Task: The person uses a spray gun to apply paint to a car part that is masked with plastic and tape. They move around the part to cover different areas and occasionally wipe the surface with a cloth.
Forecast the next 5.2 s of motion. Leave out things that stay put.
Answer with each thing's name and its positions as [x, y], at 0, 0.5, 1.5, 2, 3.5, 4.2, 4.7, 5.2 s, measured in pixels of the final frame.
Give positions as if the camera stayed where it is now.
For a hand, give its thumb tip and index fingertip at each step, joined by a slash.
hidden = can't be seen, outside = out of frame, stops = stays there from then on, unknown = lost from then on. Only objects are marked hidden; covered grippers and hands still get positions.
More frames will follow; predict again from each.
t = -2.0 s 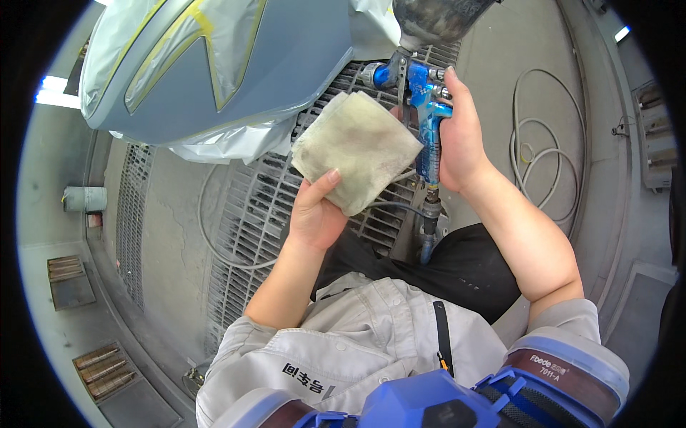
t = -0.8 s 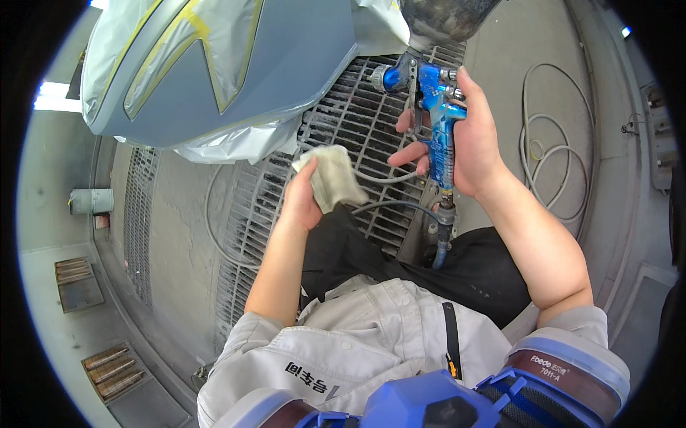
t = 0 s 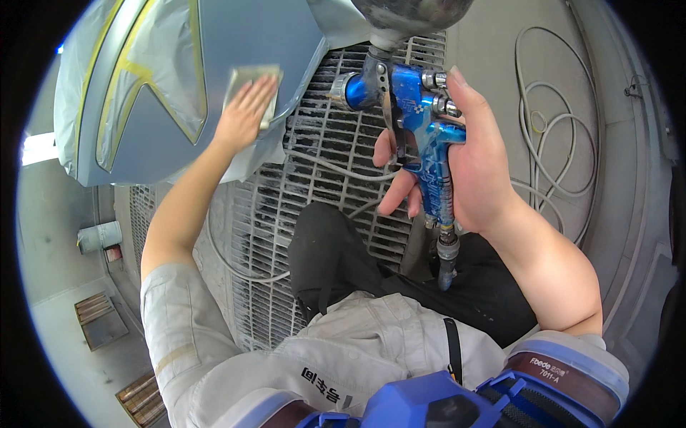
blue spray gun with paint cup: [407, 94] [412, 95] [401, 93] [384, 98] [443, 77] [417, 91] [425, 95] [417, 126]
folded beige wiping cloth: [253, 94] [260, 112] [255, 98] [253, 102] [249, 37] [233, 15] [336, 219] [396, 268]
long blue and gray air hose: [367, 208] [375, 198] [371, 203] [456, 273] [472, 261] [421, 250] [387, 242] [419, 308]
left hand: [259, 114]/[273, 84] [257, 117]/[276, 88] [250, 118]/[265, 87] [254, 124]/[269, 95] [256, 64]/[270, 27] [233, 52]/[252, 10] [343, 206]/[353, 196] [422, 240]/[428, 231]
right hand: [457, 73]/[378, 113] [459, 75]/[380, 117] [443, 72]/[373, 114] [430, 75]/[363, 117] [488, 74]/[411, 95] [466, 80]/[389, 116] [476, 80]/[392, 125] [480, 120]/[388, 170]

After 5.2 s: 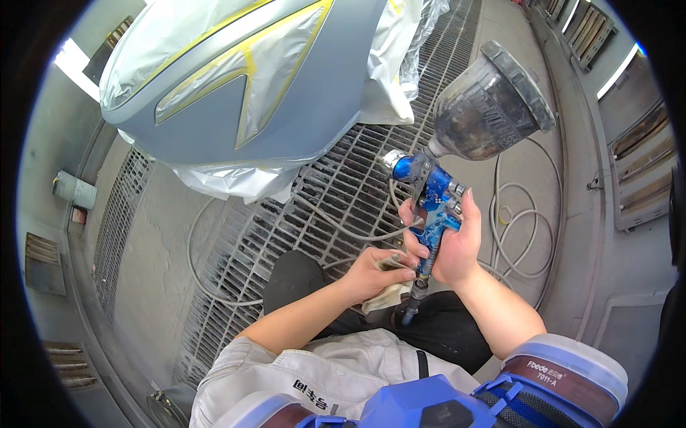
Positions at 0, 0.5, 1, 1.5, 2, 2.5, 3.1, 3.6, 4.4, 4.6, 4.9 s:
blue spray gun with paint cup: [435, 182] [431, 165] [436, 169] [426, 158] [406, 40] [379, 130] [420, 170] [422, 188] [441, 183] [459, 160] [453, 159]
folded beige wiping cloth: [386, 291] [381, 285] [387, 290] [397, 288] [402, 302] [395, 301] [377, 292] [369, 302] [361, 298] [356, 297] [367, 293]
long blue and gray air hose: [407, 315] [404, 307] [403, 318] [408, 324] [432, 276] [431, 285] [418, 277] [416, 278] [417, 268] [413, 247] [426, 249]
left hand: [411, 270]/[415, 267] [404, 258]/[408, 253] [414, 268]/[418, 264] [422, 265]/[431, 258] [424, 304]/[421, 296] [410, 303]/[402, 299] [386, 292]/[378, 289] [378, 294]/[368, 295] [374, 287]/[362, 288] [372, 277]/[362, 282] [379, 281]/[369, 282]
right hand: [469, 184]/[412, 204] [460, 174]/[408, 194] [467, 179]/[415, 201] [469, 157]/[406, 190] [440, 29]/[394, 82] [414, 110]/[379, 157] [451, 158]/[412, 182] [445, 180]/[417, 199] [461, 180]/[435, 191] [471, 169]/[443, 173] [471, 157]/[443, 166]

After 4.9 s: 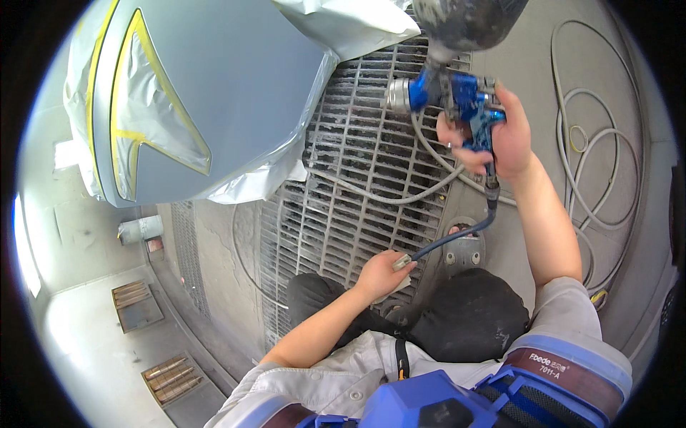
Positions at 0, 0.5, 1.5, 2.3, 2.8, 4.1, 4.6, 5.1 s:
blue spray gun with paint cup: [461, 92] [473, 48] [413, 195] [133, 372] [116, 294] [105, 292] [93, 272] [108, 306]
folded beige wiping cloth: [400, 278] [397, 283] [299, 346] [168, 379] [162, 347] [158, 311] [162, 319] [163, 321]
long blue and gray air hose: [454, 235] [450, 222] [354, 358] [166, 397] [149, 340] [141, 307] [139, 318] [147, 316]
left hand: [413, 263]/[403, 262] [414, 263]/[406, 263] [304, 350]/[303, 342] [172, 378]/[167, 374] [166, 347]/[162, 348] [160, 311]/[157, 313] [165, 320]/[162, 321] [166, 321]/[163, 320]
right hand: [495, 80]/[445, 111] [501, 49]/[458, 71] [490, 187]/[391, 247] [129, 393]/[145, 375] [110, 307]/[126, 302] [103, 307]/[117, 292] [87, 282]/[99, 280] [105, 325]/[116, 306]

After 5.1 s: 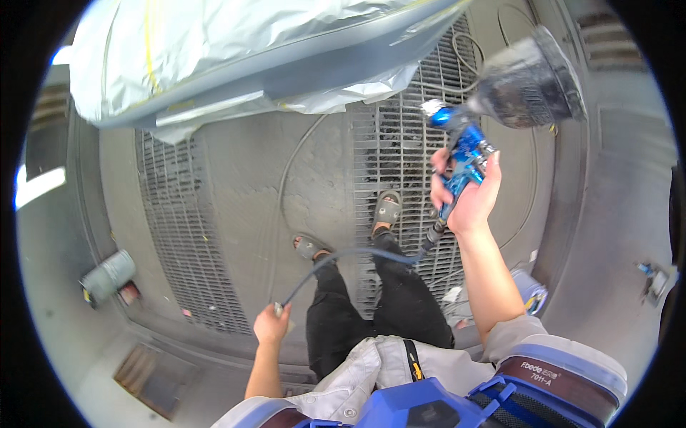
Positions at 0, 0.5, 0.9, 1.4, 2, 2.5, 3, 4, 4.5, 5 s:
blue spray gun with paint cup: [466, 134] [456, 146] [458, 141] [400, 158] [279, 205] [181, 209] [109, 195] [80, 204] [71, 202] [91, 200]
folded beige wiping cloth: [282, 314] [245, 343] [248, 345] [236, 346] [170, 336] [127, 300] [120, 297] [109, 242] [109, 243] [115, 245]
long blue and gray air hose: [348, 251] [333, 248] [350, 243] [295, 261] [188, 287] [147, 280] [114, 266] [96, 227] [92, 239] [104, 242]
left hand: [291, 307]/[277, 317] [251, 319]/[237, 326] [256, 322]/[239, 329] [238, 326]/[228, 333] [171, 326]/[165, 325] [133, 298]/[128, 299] [122, 296]/[120, 292] [111, 237]/[111, 236] [111, 241]/[111, 238] [117, 247]/[117, 242]
right hand: [499, 148]/[446, 150] [476, 158]/[436, 157] [471, 154]/[443, 133] [413, 173]/[390, 148] [293, 226]/[266, 212] [183, 228]/[181, 211] [107, 207]/[112, 202] [76, 218]/[86, 202] [70, 217]/[74, 204] [88, 211]/[95, 205]

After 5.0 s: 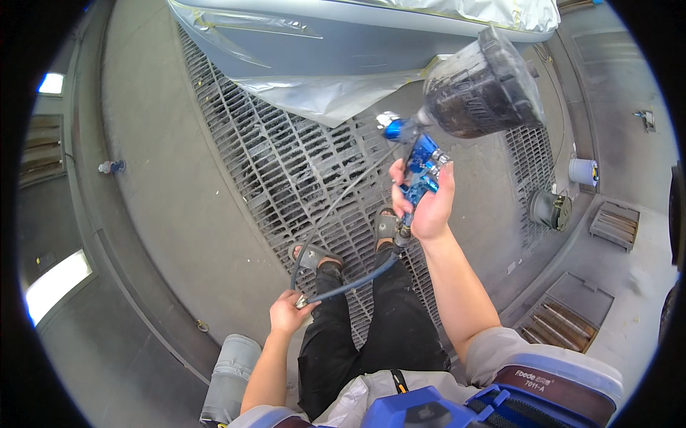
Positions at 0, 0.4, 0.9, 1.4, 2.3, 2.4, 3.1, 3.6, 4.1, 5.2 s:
blue spray gun with paint cup: [422, 148] [436, 153] [417, 207] [243, 251] [104, 74] [98, 79] [68, 157] [92, 198] [171, 181] [336, 355]
folded beige wiping cloth: [303, 305] [305, 305] [303, 329] [241, 365] [112, 256] [123, 277] [103, 239] [105, 260] [91, 168] [282, 375]
long blue and gray air hose: [354, 285] [357, 282] [329, 363] [252, 399] [95, 234] [91, 225] [74, 258] [91, 272] [149, 288] [212, 331]
left hand: [315, 304]/[302, 300] [316, 304]/[307, 297] [303, 334]/[305, 322] [241, 350]/[244, 336] [100, 246]/[112, 243] [110, 266]/[119, 265] [96, 233]/[103, 232] [97, 251]/[104, 250] [83, 186]/[90, 177] [138, 311]/[142, 308]
right hand: [454, 162]/[402, 171] [464, 167]/[415, 176] [455, 220]/[391, 219] [235, 295]/[220, 229] [91, 114]/[109, 88] [87, 116]/[105, 88] [65, 195]/[78, 160] [87, 231]/[100, 193] [162, 194]/[162, 183] [299, 369]/[301, 332]

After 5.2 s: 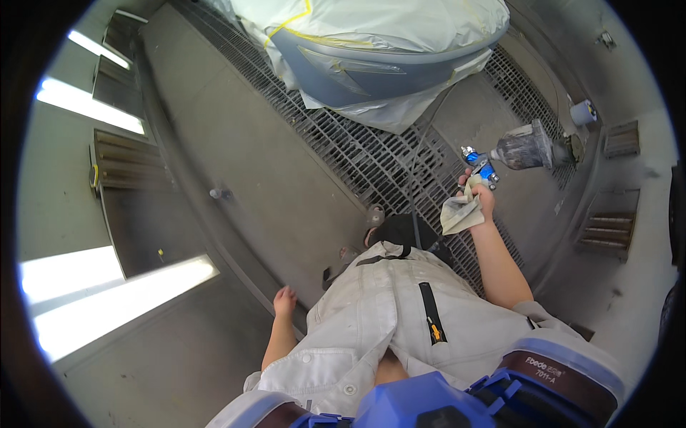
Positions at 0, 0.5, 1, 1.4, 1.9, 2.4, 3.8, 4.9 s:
blue spray gun with paint cup: [483, 167] [479, 137] [497, 119] [494, 113] [476, 110] [418, 100] [332, 84] [337, 94]
folded beige wiping cloth: [462, 211] [466, 183] [491, 159] [489, 153] [471, 153] [409, 144] [313, 115] [323, 127]
long blue and gray air hose: [414, 209] [438, 175] [464, 152] [461, 150] [442, 156] [369, 144] [339, 101] [309, 141]
left hand: [289, 286]/[292, 286] [332, 319]/[335, 320] [370, 290]/[372, 292] [378, 300]/[381, 303] [371, 303]/[376, 305] [291, 280]/[298, 284] [329, 225]/[327, 232] [336, 219]/[334, 224]
right hand: [472, 189]/[466, 171] [472, 161]/[464, 143] [493, 139]/[485, 125] [491, 133]/[482, 121] [471, 133]/[462, 118] [411, 124]/[407, 109] [320, 108]/[320, 91] [328, 118]/[327, 101]

